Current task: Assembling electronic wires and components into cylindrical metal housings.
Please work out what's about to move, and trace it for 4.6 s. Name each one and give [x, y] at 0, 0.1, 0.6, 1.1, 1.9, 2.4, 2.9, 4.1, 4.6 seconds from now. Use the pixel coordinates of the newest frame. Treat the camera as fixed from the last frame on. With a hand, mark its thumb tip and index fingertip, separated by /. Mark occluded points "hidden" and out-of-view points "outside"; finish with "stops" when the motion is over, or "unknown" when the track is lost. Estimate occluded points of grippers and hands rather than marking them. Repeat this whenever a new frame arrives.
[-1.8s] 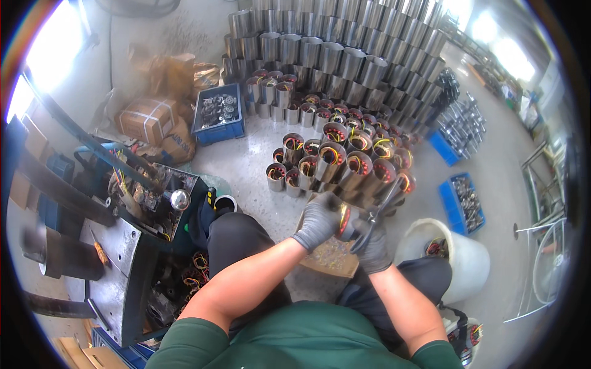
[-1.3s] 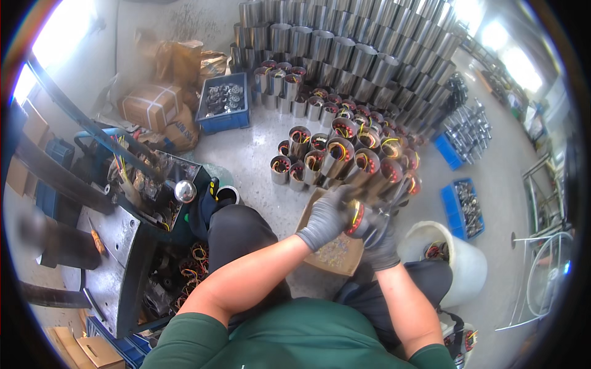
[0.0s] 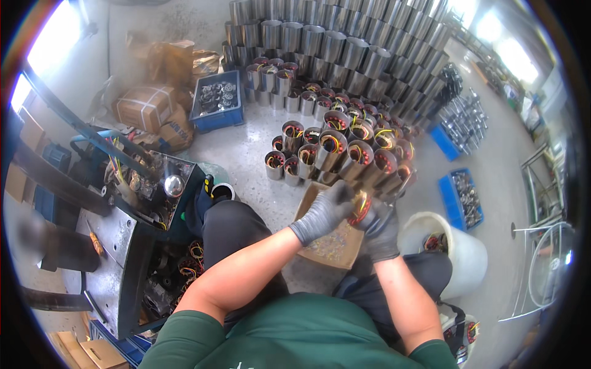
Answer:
black-handled scissors: [388, 205] [383, 206] [373, 210] [375, 211] [398, 205] [386, 212] [349, 221] [336, 231] [329, 230]
wound stator with coloured lead wires: [364, 211] [360, 212] [351, 216] [357, 216] [372, 209] [364, 217] [318, 231] [311, 227] [315, 239]
left hand: [353, 202]/[349, 197] [354, 206]/[345, 197] [354, 208]/[348, 203] [349, 216]/[349, 208] [312, 193]/[316, 195] [337, 195]/[340, 192] [332, 212]/[333, 212] [315, 210]/[317, 211] [321, 221]/[323, 225]
right hand: [375, 201]/[379, 194] [366, 203]/[373, 192] [351, 215]/[365, 202] [356, 211]/[370, 196] [381, 202]/[386, 194] [371, 205]/[377, 201] [338, 228]/[340, 225] [338, 229]/[329, 234] [328, 244]/[329, 232]

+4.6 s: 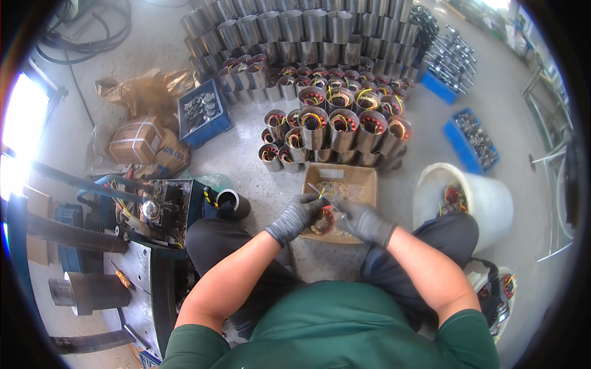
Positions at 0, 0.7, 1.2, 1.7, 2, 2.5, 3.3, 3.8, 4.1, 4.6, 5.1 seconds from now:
black-handled scissors: [336, 208] [347, 209] [346, 209] [392, 171] [439, 144] [436, 188] [430, 219] [419, 221] [426, 220] [428, 195] [426, 137]
wound stator with coloured lead wires: [322, 221] [320, 212] [323, 224] [256, 163] hidden hidden hidden hidden hidden hidden hidden
wound stator with coloured lead wires: hidden hidden hidden hidden hidden hidden hidden hidden hidden [415, 205] [399, 134]
left hand: [324, 201]/[327, 206] [325, 198]/[328, 197] [331, 210]/[336, 207] [243, 156]/[246, 148] [212, 221]/[217, 222] [226, 288]/[229, 284] [201, 259]/[199, 252] [182, 209]/[180, 200] [193, 167]/[194, 157] [311, 181]/[313, 171] [344, 174]/[341, 159]
right hand: [338, 223]/[337, 210] [340, 217]/[339, 214] [343, 219]/[340, 217] [382, 170]/[379, 176] [440, 135]/[429, 128] [461, 169]/[463, 158] [432, 221]/[435, 216] [428, 218]/[431, 216] [433, 218]/[434, 216] [412, 201]/[416, 202] [407, 138]/[421, 121]

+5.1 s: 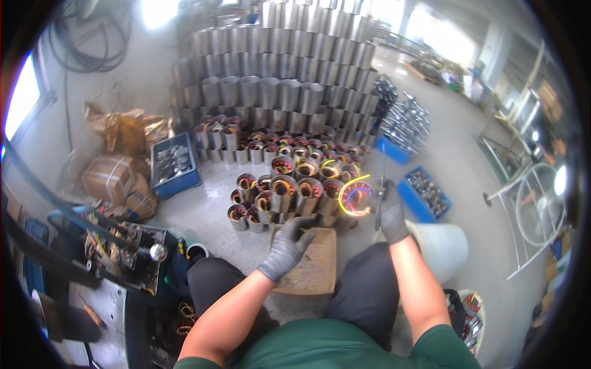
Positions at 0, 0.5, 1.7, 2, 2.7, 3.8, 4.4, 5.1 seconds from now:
black-handled scissors: [380, 198] [333, 234] [340, 235] [321, 258] [307, 264] [315, 263] stops
wound stator with coloured lead wires: [357, 197] [312, 246] [317, 243] [300, 257] [282, 257] [287, 264] [286, 269] [285, 272]
left hand: [312, 232]/[309, 219] [308, 248]/[301, 236] [308, 241]/[309, 240] [299, 242]/[300, 243] [287, 245]/[288, 244] [291, 251]/[292, 251] [292, 256]/[291, 256] [294, 258]/[292, 258]
right hand: [364, 200]/[376, 185] [317, 238]/[322, 228] [332, 228]/[331, 229] [315, 249]/[313, 254] [305, 266]/[298, 267] [311, 271]/[306, 270] stops

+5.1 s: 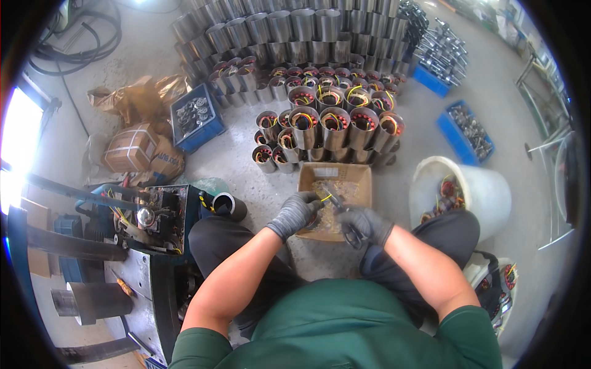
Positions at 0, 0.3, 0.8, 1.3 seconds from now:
black-handled scissors: [343, 209] [349, 197] [413, 144] [473, 131]
wound stator with coloured lead wires: [311, 220] [306, 212] [209, 227] [262, 318]
left hand: [320, 203]/[319, 203] [311, 194]/[310, 192] [209, 202]/[211, 196] [246, 317]/[248, 316]
right hand: [338, 216]/[334, 215] [343, 205]/[342, 208] [410, 142]/[400, 132] [484, 137]/[478, 131]

